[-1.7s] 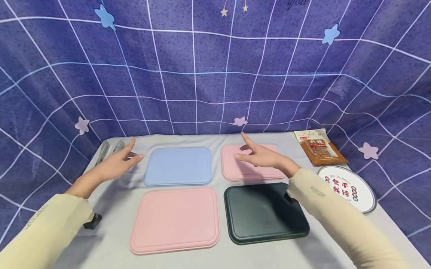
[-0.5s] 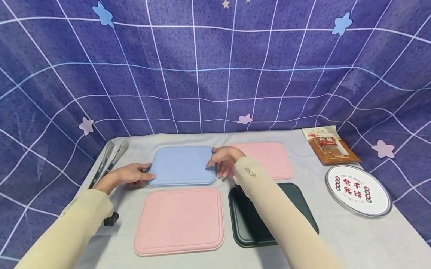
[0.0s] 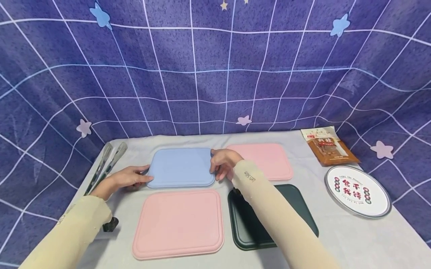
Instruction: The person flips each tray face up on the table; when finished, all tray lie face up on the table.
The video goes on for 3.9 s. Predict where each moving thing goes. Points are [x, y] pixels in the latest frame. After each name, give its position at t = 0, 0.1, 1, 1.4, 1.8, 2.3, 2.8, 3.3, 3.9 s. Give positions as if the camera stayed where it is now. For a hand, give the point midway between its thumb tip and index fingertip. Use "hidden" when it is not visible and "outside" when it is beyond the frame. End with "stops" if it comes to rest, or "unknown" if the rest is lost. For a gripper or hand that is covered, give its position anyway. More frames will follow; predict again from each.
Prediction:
light blue tray: [182, 167] [182, 167] [180, 163] [181, 160] [181, 160] [181, 158] [181, 157] stops
left hand: [147, 172] [147, 170] [145, 162] [146, 157] [146, 156] [147, 153] [148, 151] [149, 149] [152, 145]

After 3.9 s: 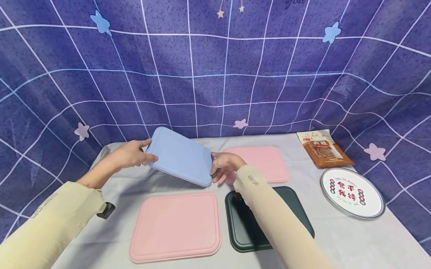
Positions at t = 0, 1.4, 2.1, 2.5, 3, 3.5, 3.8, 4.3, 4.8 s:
light blue tray: [181, 157] [182, 154] [186, 155] [187, 161] [190, 159] [198, 154] [208, 151] [217, 145] [207, 144]
left hand: [150, 148] [155, 143] [159, 147] [161, 144] [166, 141] [181, 142] [184, 148] [166, 154] [163, 152]
right hand: [208, 163] [207, 162] [168, 124] [161, 130] [166, 124] [176, 121] [191, 112] [229, 114] [229, 122]

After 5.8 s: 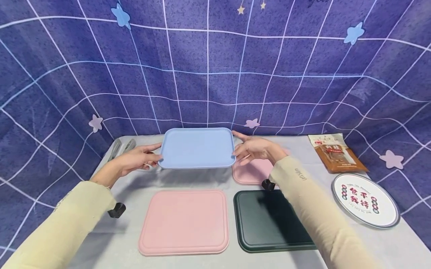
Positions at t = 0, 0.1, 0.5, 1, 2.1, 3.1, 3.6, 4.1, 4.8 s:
light blue tray: [197, 148] [197, 150] [193, 156] [193, 161] [190, 163] stops
left hand: [158, 150] [157, 151] [154, 157] [154, 161] [151, 165] [151, 168] [152, 168] [152, 169] [197, 155]
right hand: [229, 142] [227, 145] [222, 155] [220, 160] [216, 159] [216, 163] [217, 162] [217, 162] [276, 151]

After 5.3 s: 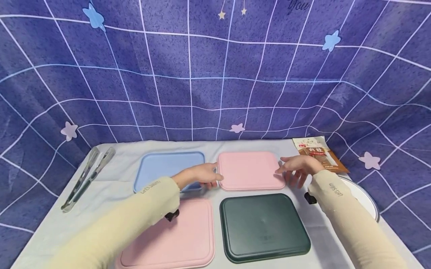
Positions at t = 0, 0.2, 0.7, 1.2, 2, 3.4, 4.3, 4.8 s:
small pink tray: [251, 170] [251, 170] [250, 170] [251, 169] [252, 165] [255, 160] [257, 156] [256, 154]
left hand: [217, 170] [219, 181] [219, 185] [219, 176] [221, 165] [228, 153] [237, 146] [237, 144]
right hand: [274, 164] [272, 165] [272, 167] [275, 168] [276, 168] [277, 168] [276, 169] [262, 134]

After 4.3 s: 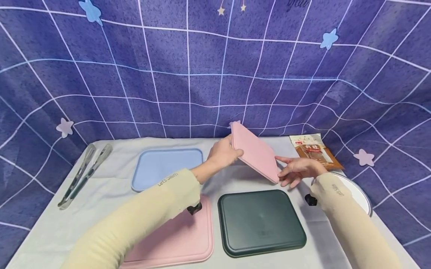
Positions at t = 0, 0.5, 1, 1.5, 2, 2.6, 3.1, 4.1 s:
small pink tray: [256, 153] [256, 151] [259, 155] [263, 157] [267, 153] [287, 145] [278, 140] [264, 154]
left hand: [235, 144] [235, 141] [238, 140] [242, 138] [250, 144] [229, 160] [226, 154] [222, 161]
right hand: [274, 166] [260, 132] [235, 117] [237, 124] [249, 120] [290, 110] [302, 121] [288, 146]

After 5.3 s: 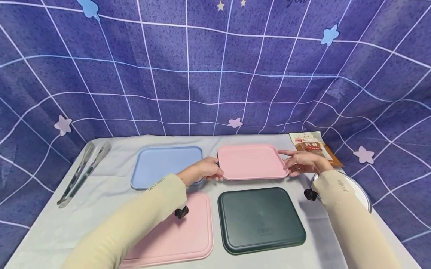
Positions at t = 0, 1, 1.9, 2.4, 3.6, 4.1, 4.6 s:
left hand: [217, 165] [216, 168] [205, 161] [163, 160] [117, 224] [118, 222] [114, 218]
right hand: [277, 160] [276, 163] [276, 157] [235, 164] [199, 206] [201, 208] [202, 209]

